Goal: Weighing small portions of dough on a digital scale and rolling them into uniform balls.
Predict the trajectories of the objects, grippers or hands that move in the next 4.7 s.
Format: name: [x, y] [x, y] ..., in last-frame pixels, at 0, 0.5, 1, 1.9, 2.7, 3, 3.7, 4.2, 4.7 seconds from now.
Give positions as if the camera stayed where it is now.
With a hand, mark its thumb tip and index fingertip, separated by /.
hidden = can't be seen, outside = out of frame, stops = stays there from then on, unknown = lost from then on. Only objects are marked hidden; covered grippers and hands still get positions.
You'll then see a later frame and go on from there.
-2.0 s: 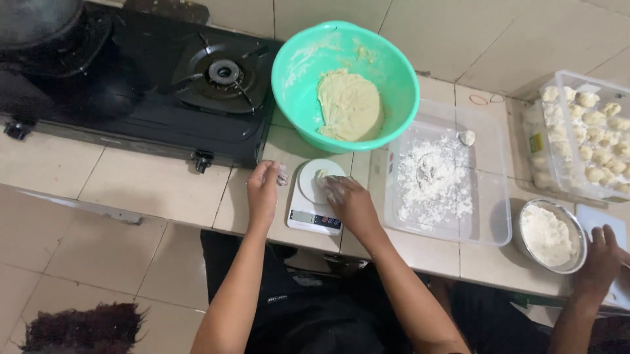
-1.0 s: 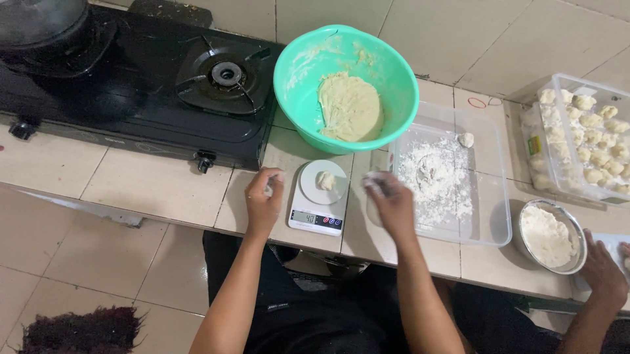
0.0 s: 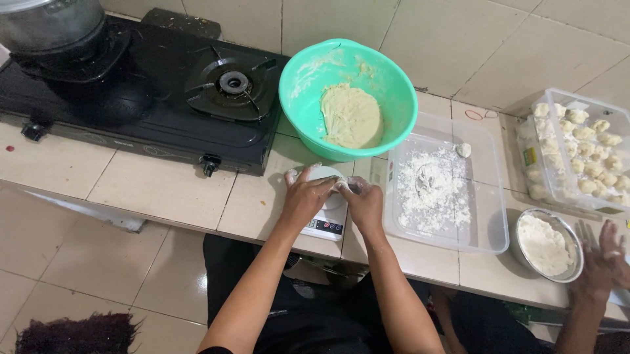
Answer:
left hand: [331, 190]/[339, 181] [332, 183]/[334, 168] [278, 175]/[287, 168] [329, 197]/[334, 174] [328, 193]/[332, 176] [316, 185]/[314, 165] [271, 179]/[282, 170] [279, 177]/[291, 180] [288, 179]/[295, 180]
right hand: [336, 184]/[341, 181] [360, 186]/[362, 179] [389, 126]/[393, 97] [331, 188]/[332, 183] [361, 171]/[363, 162] [376, 128]/[377, 105] [376, 114]/[372, 104] [374, 107]/[371, 111] [367, 120]/[370, 112]

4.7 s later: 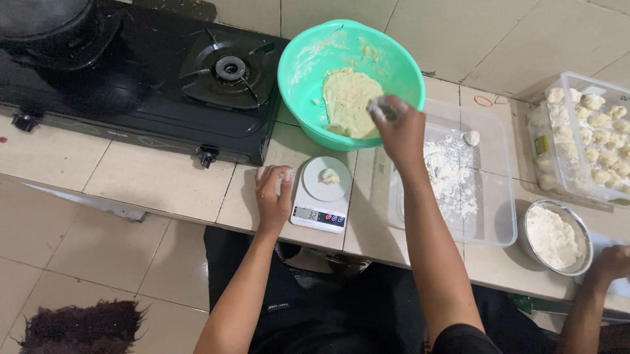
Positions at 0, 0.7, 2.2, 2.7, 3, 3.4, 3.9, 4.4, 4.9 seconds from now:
small dough portion: [329, 176] [327, 177] [327, 179] [327, 178] [345, 173] [464, 143] [443, 128] stops
left hand: [286, 172]/[294, 172] [323, 188]/[326, 169] [279, 167]/[290, 162] [282, 167]/[292, 163] [291, 171]/[299, 168] [287, 168]/[294, 169] stops
right hand: [369, 109]/[372, 100] [331, 177]/[333, 173] [380, 108]/[379, 94] [326, 189]/[324, 170] [344, 170]/[342, 160] [480, 124]/[462, 141] [442, 78]/[442, 73] [314, 110]/[310, 105] [334, 136]/[334, 136]

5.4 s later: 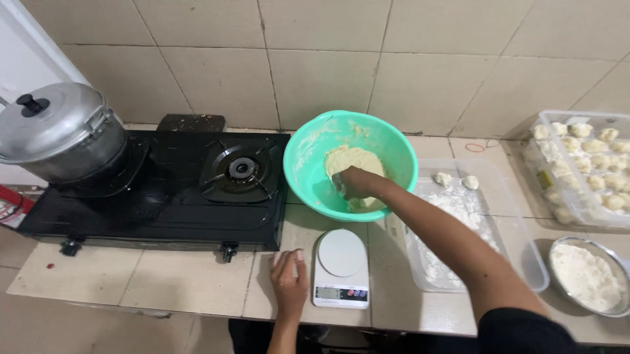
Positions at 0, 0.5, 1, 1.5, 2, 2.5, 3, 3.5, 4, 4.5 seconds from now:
small dough portion: hidden hidden [352, 175] [354, 178] [353, 181] [350, 181] [384, 149] [368, 189] [343, 252] [349, 255]
left hand: [300, 255]/[304, 255] [334, 180]/[337, 171] [372, 196]/[354, 169] [360, 192]/[347, 180] [369, 195]/[349, 177] [350, 192]/[343, 182] [347, 192]/[337, 184] [364, 172]/[376, 167] [324, 220]/[353, 225] [300, 258]/[303, 255]
right hand: [348, 195]/[341, 191] [350, 191]/[347, 192] [352, 173]/[355, 174] [350, 161]/[349, 161] [352, 170]/[356, 175] [348, 184]/[352, 183] [385, 148]/[378, 144] [362, 198]/[365, 182] [347, 258]/[348, 245] [364, 257]/[365, 236]

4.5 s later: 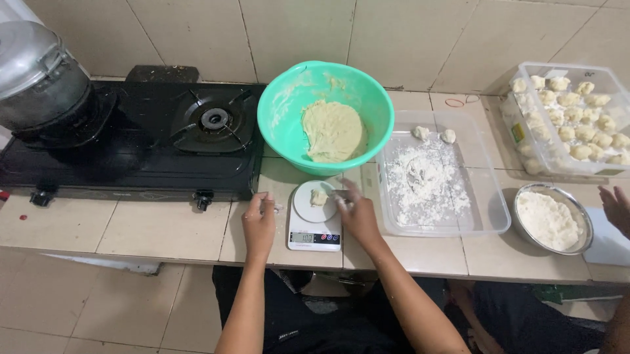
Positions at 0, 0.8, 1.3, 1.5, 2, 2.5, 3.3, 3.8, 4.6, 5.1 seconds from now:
left hand: [270, 199]/[274, 197] [260, 208]/[267, 208] [260, 211]/[263, 210] [298, 207]/[299, 199] [319, 202]/[328, 190] [315, 198]/[320, 185] [252, 202]/[255, 200] [256, 203]/[258, 203] [271, 206]/[271, 202] [319, 204]/[324, 189]
right hand: [334, 200]/[336, 179] [353, 212]/[351, 202] [361, 211]/[359, 204] [337, 208]/[336, 196] [322, 194]/[324, 193] [364, 165]/[359, 157] [371, 177]/[369, 178] [334, 195]/[336, 191] [322, 202]/[323, 192] [320, 196]/[323, 192]

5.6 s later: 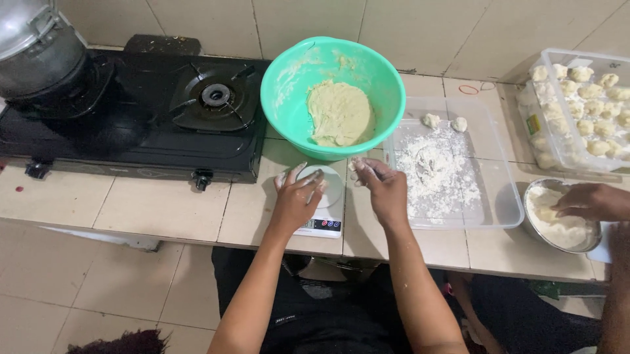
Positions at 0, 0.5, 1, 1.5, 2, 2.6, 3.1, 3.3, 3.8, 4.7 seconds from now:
small dough portion: [321, 185] [319, 183] [319, 183] [319, 183] [330, 180] [369, 218] [433, 175] hidden hidden hidden
left hand: [322, 188]/[326, 178] [268, 180]/[273, 176] [256, 182]/[262, 179] [285, 188]/[287, 182] [285, 180]/[290, 174] [354, 214]/[384, 190] [302, 89]/[311, 93] [313, 111]/[307, 111] [319, 120]/[310, 126] [309, 122]/[307, 113]
right hand: [356, 166]/[355, 162] [352, 120]/[363, 111] [363, 155]/[364, 154] [329, 192]/[331, 177] [320, 177]/[323, 168] [379, 187]/[381, 148] [440, 159]/[420, 175] [499, 105]/[473, 134] [381, 78]/[378, 84] [342, 126]/[339, 124]

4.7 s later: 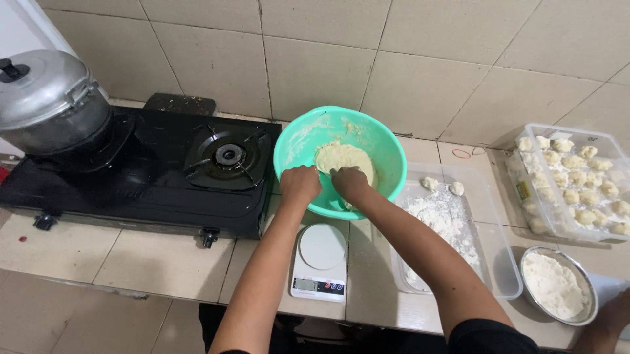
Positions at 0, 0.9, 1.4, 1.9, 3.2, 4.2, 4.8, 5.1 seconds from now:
small dough portion: hidden [362, 160] [351, 171] [322, 204] [323, 247] [331, 243] [322, 247] [323, 249]
left hand: [314, 181]/[312, 172] [349, 178]/[345, 167] [368, 141]/[368, 134] [300, 171]/[328, 187] [259, 235]/[265, 234] [327, 247]/[333, 240] [328, 253]/[331, 244] [323, 244]/[323, 231]
right hand: [344, 182]/[341, 180] [361, 158]/[362, 153] [356, 169]/[359, 151] [331, 228]/[335, 215] [387, 242]/[388, 238] [334, 243]/[336, 237] [370, 199]/[366, 186] [361, 172]/[362, 159]

